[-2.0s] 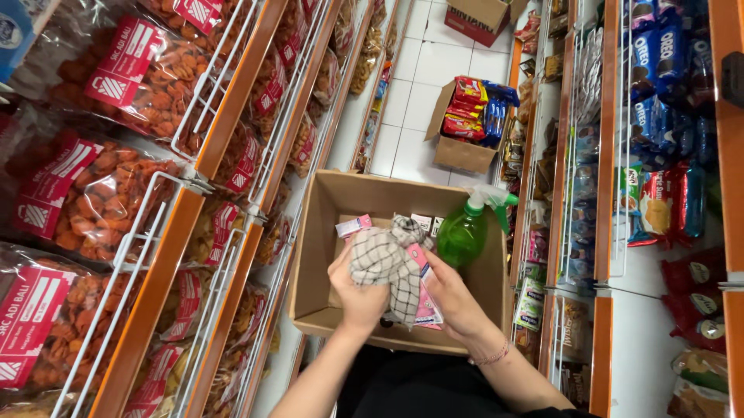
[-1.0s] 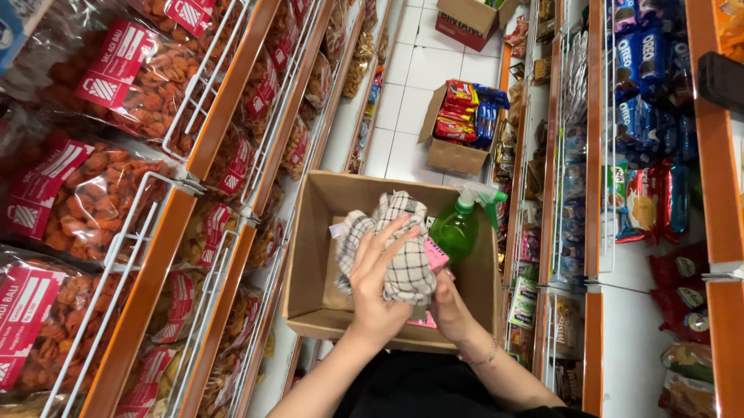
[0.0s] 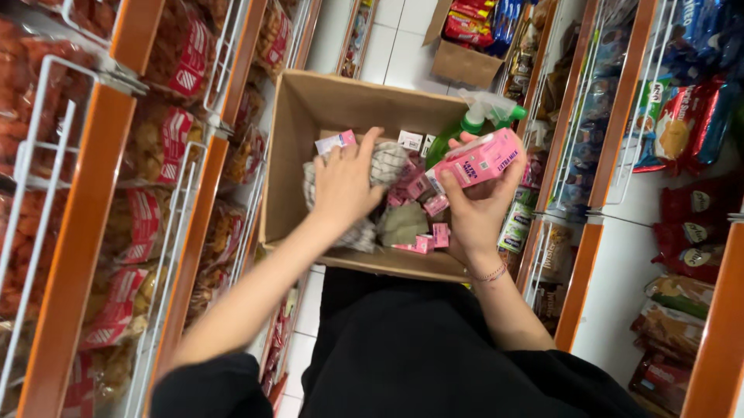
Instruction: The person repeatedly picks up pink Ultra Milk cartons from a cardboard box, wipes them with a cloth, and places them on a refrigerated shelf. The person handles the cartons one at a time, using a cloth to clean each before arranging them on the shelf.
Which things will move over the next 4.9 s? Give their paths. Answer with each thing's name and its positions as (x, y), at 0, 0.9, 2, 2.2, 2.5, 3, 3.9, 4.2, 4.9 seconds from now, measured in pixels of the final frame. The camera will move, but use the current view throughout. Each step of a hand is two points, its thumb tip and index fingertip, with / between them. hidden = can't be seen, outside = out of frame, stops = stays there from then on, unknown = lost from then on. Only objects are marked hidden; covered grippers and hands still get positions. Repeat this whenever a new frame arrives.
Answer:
pink Ultra Milk carton: (477, 161) (505, 173) (495, 153) (455, 165) (409, 181) (225, 293) hidden hidden hidden
white checkered cloth: (378, 174) (337, 176) stops
black barcode scanner: (366, 190) (375, 187) (382, 192) (375, 198) (311, 204) stops
left hand: (375, 190)/(370, 137) (366, 213)/(345, 138) (372, 235)/(372, 184) (383, 219)/(384, 186) (389, 237)/(374, 177) (228, 369)/(171, 307) unknown
right hand: (442, 171)/(499, 134) (488, 178)/(509, 150) (479, 157)/(503, 125) (466, 168)/(470, 130) (424, 203)/(425, 128) (273, 290)/(245, 206) unknown

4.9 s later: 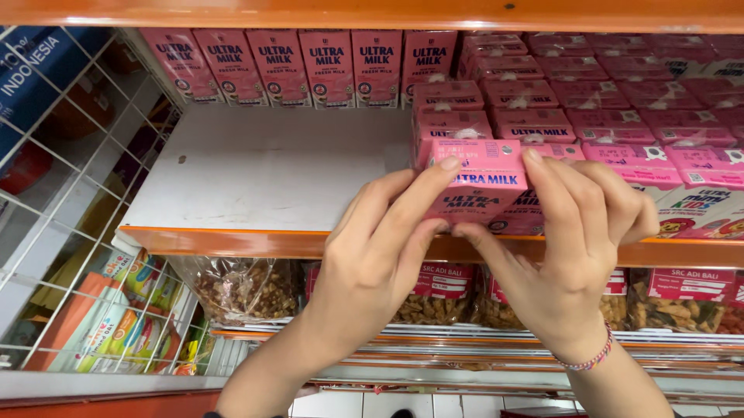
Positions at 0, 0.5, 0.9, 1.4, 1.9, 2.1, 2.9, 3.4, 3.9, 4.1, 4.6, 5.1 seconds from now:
pink Ultra Milk carton: (474, 180) (450, 189) (398, 195) hidden hidden hidden hidden hidden hidden hidden hidden hidden
left hand: (434, 220)/(437, 169) (427, 226)/(424, 160) (448, 291)/(448, 262) outside outside outside outside outside outside outside outside outside
right hand: (460, 222)/(528, 160) (441, 234)/(490, 168) (466, 291)/(496, 246) outside outside outside outside outside outside outside outside outside

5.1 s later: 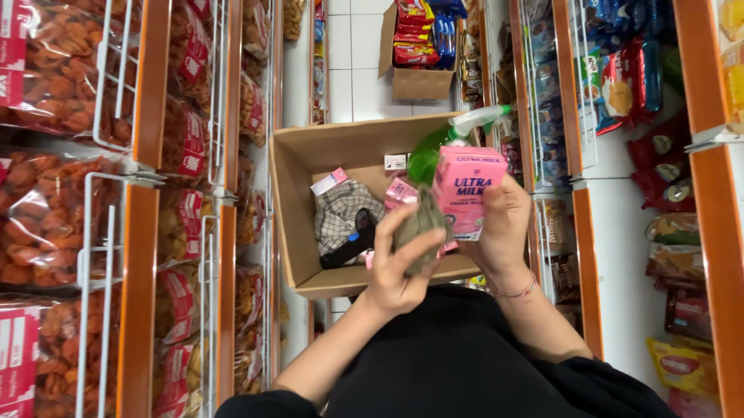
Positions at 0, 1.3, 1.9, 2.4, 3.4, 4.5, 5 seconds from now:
pink Ultra Milk carton: (467, 192) (495, 146) (479, 153) (427, 141) (435, 181) (411, 222) (402, 214)
white checkered cloth: (343, 212) (343, 212) (361, 216) (424, 159) (376, 229) (338, 232) (364, 217)
olive green cloth: (418, 232) (437, 225) (429, 235) stops
left hand: (434, 257)/(434, 229) (444, 217)/(441, 186) (354, 211)/(357, 202) (452, 214)/(434, 165) (382, 210)/(373, 178) (366, 241)/(388, 204) (383, 223)/(371, 168)
right hand: (491, 189)/(464, 173) (527, 139)/(479, 132) (483, 156)/(466, 138) (440, 159)/(427, 131) (460, 164)/(418, 148) (410, 239)/(402, 198) (419, 199)/(398, 184)

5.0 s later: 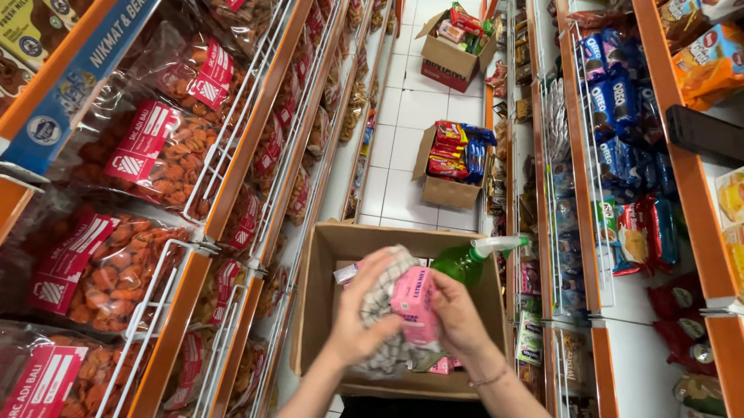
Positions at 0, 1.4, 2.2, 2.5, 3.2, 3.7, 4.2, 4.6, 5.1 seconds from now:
pink Ultra Milk carton: (416, 305) (459, 261) (501, 235) (501, 227) (477, 242) (419, 293) outside outside hidden
white checkered cloth: (384, 308) (350, 292) stops
black barcode scanner: hidden (385, 317) (411, 275) (460, 301) (392, 299) (383, 338) stops
left hand: (399, 314)/(394, 261) (373, 349)/(368, 321) (398, 283)/(407, 271) (469, 352)/(464, 313) (385, 326)/(392, 285) (395, 329)/(387, 292) outside unknown
right hand: (434, 293)/(415, 275) (466, 257)/(460, 235) (511, 230)/(504, 211) (510, 226)/(505, 205) (476, 235)/(479, 217) (433, 306)/(424, 246) outside/(237, 408) outside unknown

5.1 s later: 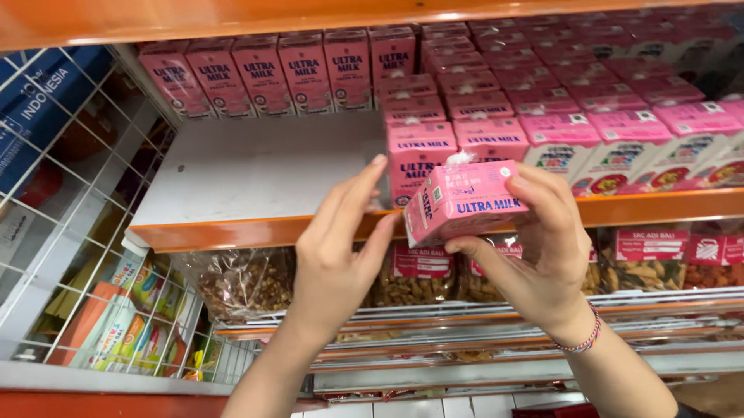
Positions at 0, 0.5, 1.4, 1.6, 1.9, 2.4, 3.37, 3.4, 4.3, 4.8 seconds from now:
pink Ultra Milk carton: (463, 202) (415, 167) (380, 165) (374, 169) (405, 111) stops
left hand: (390, 217)/(377, 162) (398, 221)/(366, 139) (391, 218)/(376, 142) (389, 220)/(367, 143) (376, 254)/(352, 218) outside outside outside outside outside/(687, 363)
right hand: (456, 243)/(510, 178) (427, 220)/(474, 154) (406, 217)/(441, 146) (399, 225)/(438, 148) (417, 282)/(438, 231) outside/(676, 415) outside outside outside outside/(704, 413)

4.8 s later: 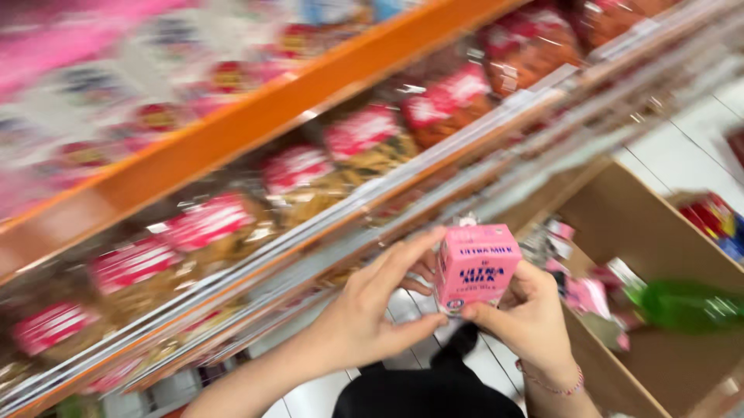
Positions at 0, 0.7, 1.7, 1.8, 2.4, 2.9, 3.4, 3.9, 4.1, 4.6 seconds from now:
pink Ultra Milk carton: (475, 268) (112, 203) outside outside outside outside hidden hidden hidden hidden
left hand: (435, 324)/(434, 237) (66, 313)/outside unknown
right hand: (461, 308)/(468, 254) (152, 256)/(92, 119) outside outside outside (185, 228)/(155, 160) (511, 276)/(527, 240) (629, 324)/(642, 304) (628, 328)/(640, 310) (625, 322)/(637, 308)

